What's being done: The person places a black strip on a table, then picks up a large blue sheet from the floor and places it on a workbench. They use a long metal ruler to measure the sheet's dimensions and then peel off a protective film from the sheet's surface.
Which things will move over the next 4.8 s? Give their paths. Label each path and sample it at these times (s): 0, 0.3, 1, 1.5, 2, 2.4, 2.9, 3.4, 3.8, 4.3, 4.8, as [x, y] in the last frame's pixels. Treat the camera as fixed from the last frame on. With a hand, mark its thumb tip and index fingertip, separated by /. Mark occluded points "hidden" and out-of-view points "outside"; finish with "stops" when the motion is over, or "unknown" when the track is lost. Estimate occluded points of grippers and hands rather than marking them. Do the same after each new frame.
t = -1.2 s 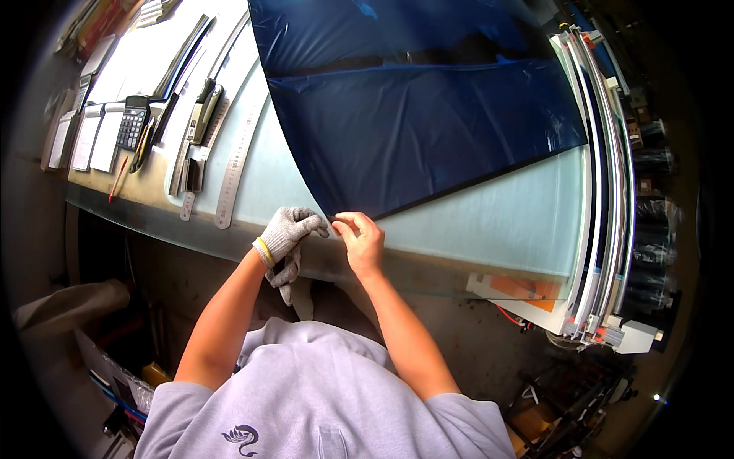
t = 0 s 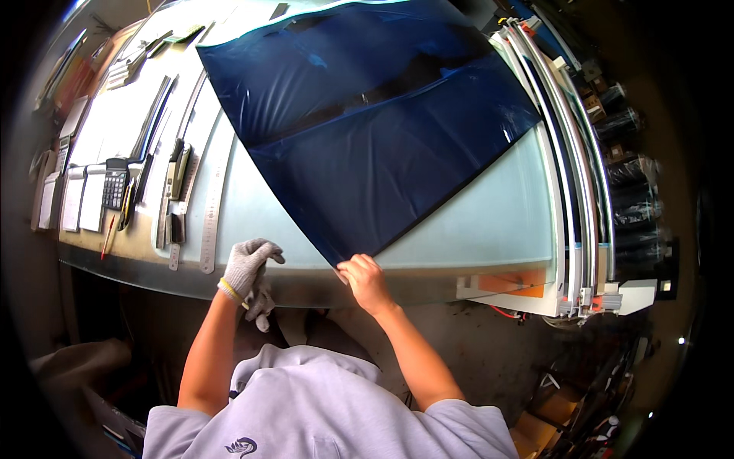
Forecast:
large dark blue film sheet: [361, 109] [379, 117] [392, 128] [404, 119] [404, 119] [404, 119] [404, 119] [411, 125] [417, 128] [426, 116] [398, 123]
grey knit work glove: [259, 305] [262, 303] [313, 239] [307, 230] [291, 251] [347, 270] [349, 251] hidden hidden hidden hidden
left hand: [272, 246]/[279, 254] [274, 243]/[281, 248] [267, 163]/[290, 166] [233, 211]/[241, 202] [303, 278]/[306, 266] [323, 310]/[331, 305] [349, 306]/[353, 300] [231, 166]/[236, 170] [291, 170]/[298, 133] [352, 230]/[372, 189] [284, 306]/[277, 269]
right hand: [343, 271]/[345, 271] [393, 295]/[393, 296] [360, 283]/[360, 283] [335, 260]/[327, 253] [310, 277]/[303, 247] [353, 229]/[332, 228] [326, 225]/[352, 202] [469, 308]/[472, 321] [477, 255]/[476, 244] [417, 204]/[405, 202] [294, 180]/[318, 176]

